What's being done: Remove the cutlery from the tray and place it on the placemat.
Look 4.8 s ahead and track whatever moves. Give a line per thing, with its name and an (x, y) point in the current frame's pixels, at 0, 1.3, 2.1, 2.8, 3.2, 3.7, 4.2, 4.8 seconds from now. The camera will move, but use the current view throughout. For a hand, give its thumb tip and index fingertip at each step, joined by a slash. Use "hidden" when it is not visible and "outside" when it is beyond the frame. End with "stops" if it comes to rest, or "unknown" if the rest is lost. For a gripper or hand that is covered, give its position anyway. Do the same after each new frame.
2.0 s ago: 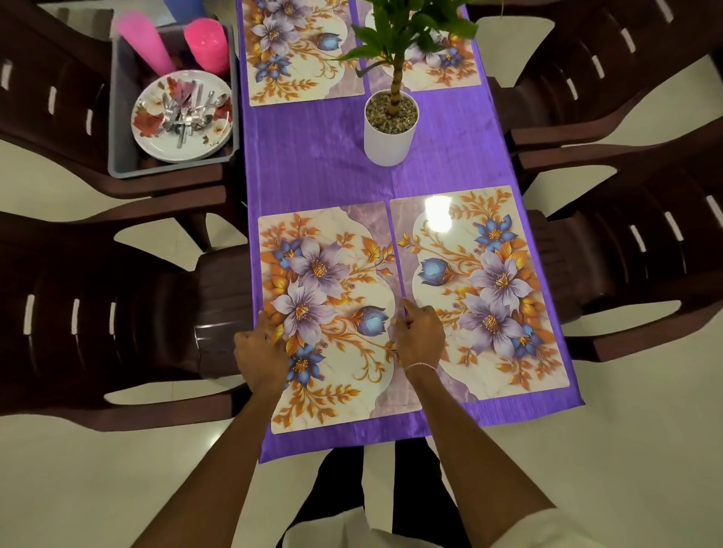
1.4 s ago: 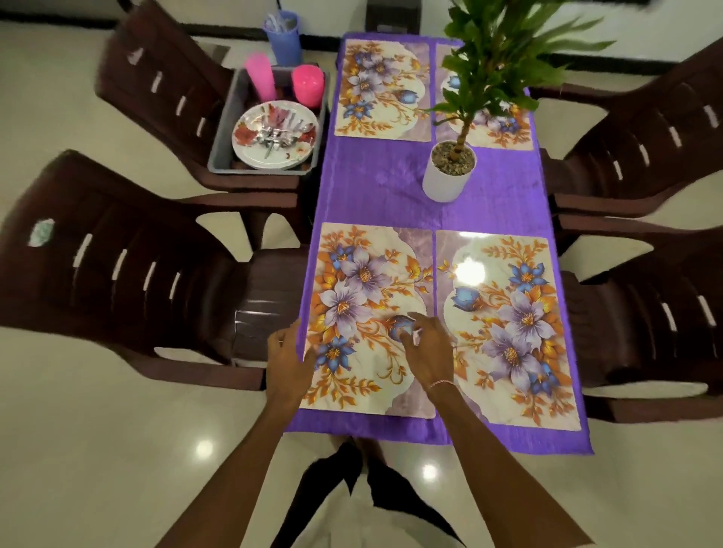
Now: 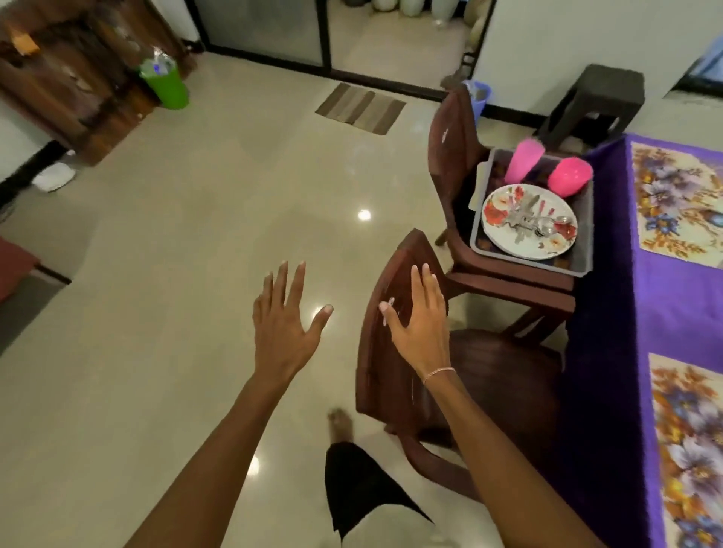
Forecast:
left hand: (326, 305)/(297, 264) (410, 62)/(425, 41) (513, 84)/(537, 79) (561, 113)/(584, 125) (560, 130)/(565, 142) (567, 183)/(566, 191) (566, 207)/(571, 218) (584, 209)/(581, 212)
right hand: (385, 302)/(418, 267) (441, 95)/(478, 99) (514, 107)/(533, 129) (524, 140)/(523, 154) (517, 154)/(515, 157) (514, 195)/(522, 196) (522, 209)/(526, 210) (523, 204)/(528, 203)

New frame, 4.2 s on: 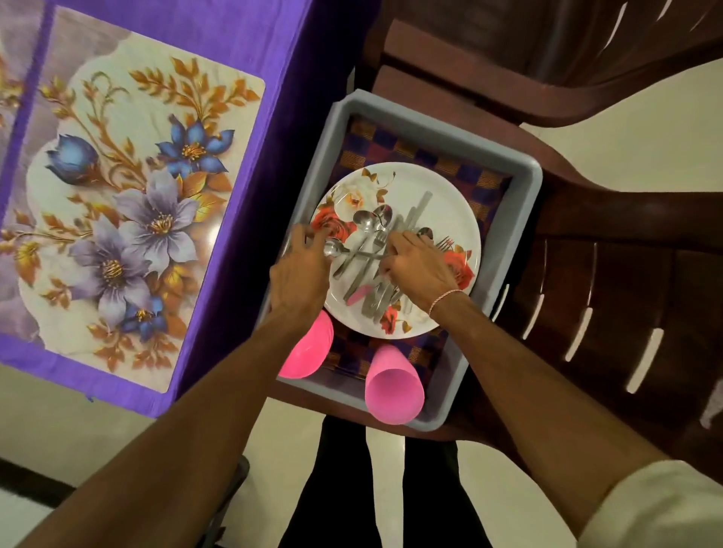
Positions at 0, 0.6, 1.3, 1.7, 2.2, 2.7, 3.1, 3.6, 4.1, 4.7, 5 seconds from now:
steel table knife: hidden hidden (432, 233) (419, 236) (427, 246) (420, 285) (163, 397) outside (45, 359) (88, 331) (87, 332)
steel fork: hidden hidden hidden hidden hidden (271, 323) outside outside outside outside (4, 279)
steel spoon: (352, 252) (344, 249) (344, 241) (362, 258) (360, 260) (275, 366) (53, 508) outside outside (4, 299) (5, 305)
left hand: (325, 260)/(324, 233) (311, 230)/(314, 231) (358, 257)/(342, 247) (367, 268)/(358, 263) (366, 273)/(350, 269) (274, 347)/(293, 360) (32, 469)/(6, 487) outside outside outside outside
right hand: (396, 277)/(391, 271) (426, 257)/(421, 255) (447, 266)/(445, 261) (433, 263)/(432, 258) (441, 267)/(437, 260) (450, 322)/(437, 303) (197, 439)/(176, 438) outside (103, 386)/(89, 380) (126, 359)/(134, 348) (134, 357)/(143, 346)

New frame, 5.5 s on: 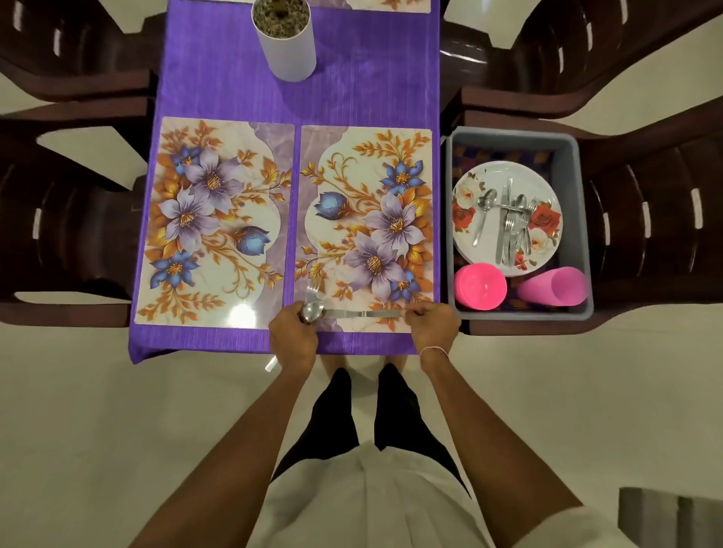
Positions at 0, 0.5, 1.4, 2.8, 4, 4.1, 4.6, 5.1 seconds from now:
steel fork: (310, 299) (292, 294) (376, 215) (362, 161) stops
steel spoon: (308, 314) (293, 306) (360, 229) (318, 159) (357, 121) (357, 127) (355, 146) (355, 146)
left hand: (309, 315)/(306, 314) (307, 298)/(299, 301) (355, 200)/(366, 191) (323, 152)/(320, 155) (333, 112)/(325, 103) (329, 122)/(326, 112) (322, 132)/(322, 130) (319, 135)/(318, 132)
right hand: (405, 315)/(406, 308) (413, 299)/(418, 299) (406, 245)/(406, 240) (394, 165)/(394, 161) (394, 123)/(399, 119) (397, 125)/(400, 120) (391, 140)/(397, 141) (391, 142)/(395, 143)

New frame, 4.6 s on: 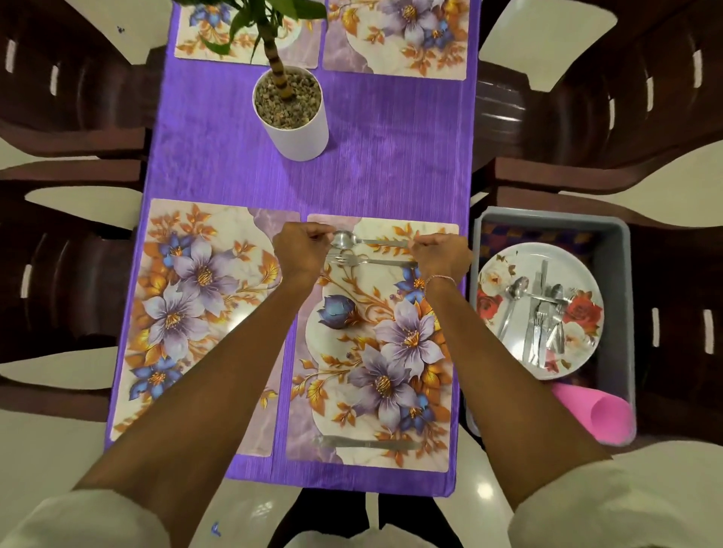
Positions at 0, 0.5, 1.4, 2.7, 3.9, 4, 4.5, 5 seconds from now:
steel table knife: (537, 305) (537, 305) (537, 305) (537, 305) (519, 297) (518, 294) (527, 313) (380, 414)
steel fork: hidden hidden hidden hidden (569, 296) (569, 295) (633, 318) (515, 491)
steel spoon: hidden hidden hidden (580, 301) (546, 296) (550, 297) (642, 336) (539, 440)
left hand: (331, 230)/(331, 226) (327, 233)/(326, 227) (496, 313)/(502, 311) (532, 333)/(525, 324) (513, 330)/(516, 312) (513, 329)/(513, 312) (555, 291)/(584, 320) (445, 458)/(454, 426)
right hand: (411, 238)/(418, 238) (411, 242)/(415, 241) (566, 330)/(559, 326) (585, 311)/(588, 312) (537, 308)/(544, 312) (547, 308)/(552, 313) (649, 326)/(645, 319) (532, 409)/(560, 396)

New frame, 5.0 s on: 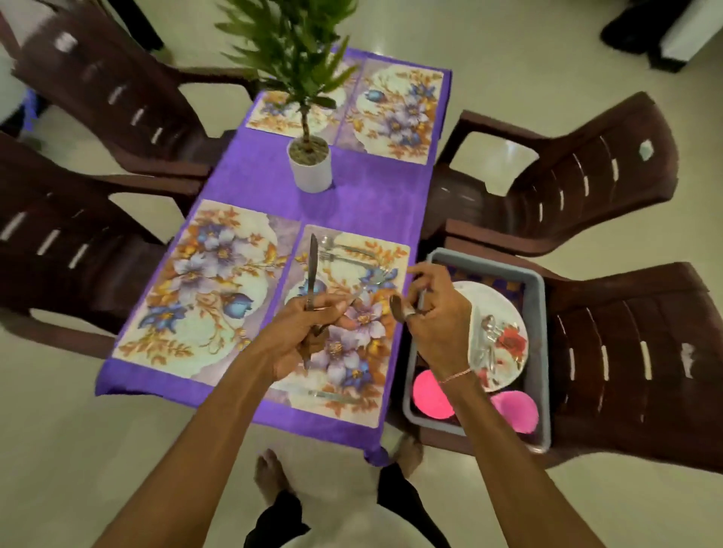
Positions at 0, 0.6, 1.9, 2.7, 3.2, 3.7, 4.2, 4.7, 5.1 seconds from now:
steel table knife: (311, 288) (52, 309) (152, 311) (132, 308) (160, 338) (142, 333) (144, 330) (142, 308) (183, 296)
steel fork: (367, 296) (139, 289) (195, 347) (187, 344) (180, 342) stops
steel spoon: (401, 310) (157, 293) (235, 344) (229, 334) (195, 337) (178, 360) stops
left hand: (342, 308)/(354, 302) (86, 333)/(98, 327) (149, 330)/(140, 330) (141, 319)/(134, 323) (159, 368)/(160, 363) (146, 348)/(146, 348) (144, 348)/(140, 346) (121, 313)/(130, 324) (159, 305)/(173, 297)
right hand: (400, 293)/(409, 274) (135, 312)/(123, 309) (205, 347)/(211, 351) (212, 323)/(210, 352) (194, 331)/(197, 326) (201, 368)/(204, 361) (203, 366)/(201, 363) (222, 339)/(222, 335) (204, 281)/(210, 278)

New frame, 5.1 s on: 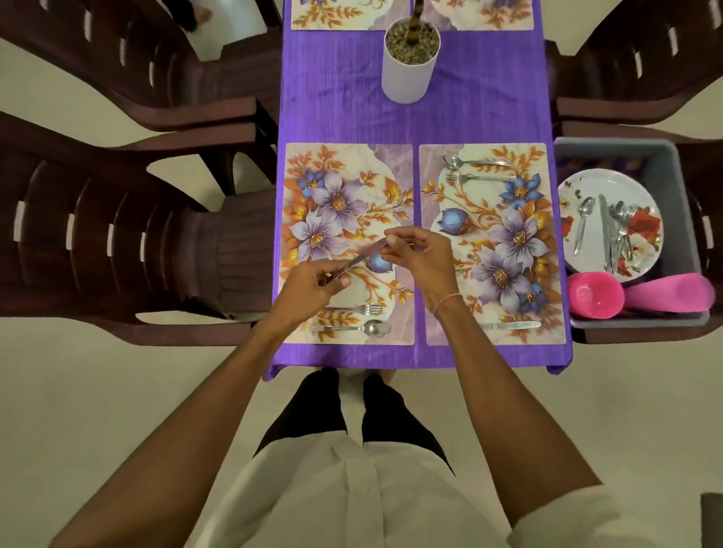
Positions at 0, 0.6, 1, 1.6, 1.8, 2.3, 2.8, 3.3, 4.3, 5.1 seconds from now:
steel table knife: (355, 262) (336, 219) (340, 186) (346, 151) (344, 152) (344, 154) (343, 154) (344, 154) (367, 154) hidden
left hand: (345, 278)/(349, 266) (306, 217)/(306, 221) (306, 199)/(305, 196) (315, 155)/(311, 157) (310, 156)/(306, 154) (309, 153)/(306, 155) (309, 152)/(305, 153) (308, 149)/(302, 152) (470, 198)/(468, 195) (587, 236)/(580, 231)
right hand: (391, 240)/(390, 235) (386, 227)/(385, 233) (383, 205)/(384, 202) (393, 157)/(388, 159) (392, 156)/(389, 159) (386, 155)/(390, 160) (387, 151)/(391, 155) (386, 147)/(390, 153) (556, 205)/(552, 204) (639, 237)/(640, 232)

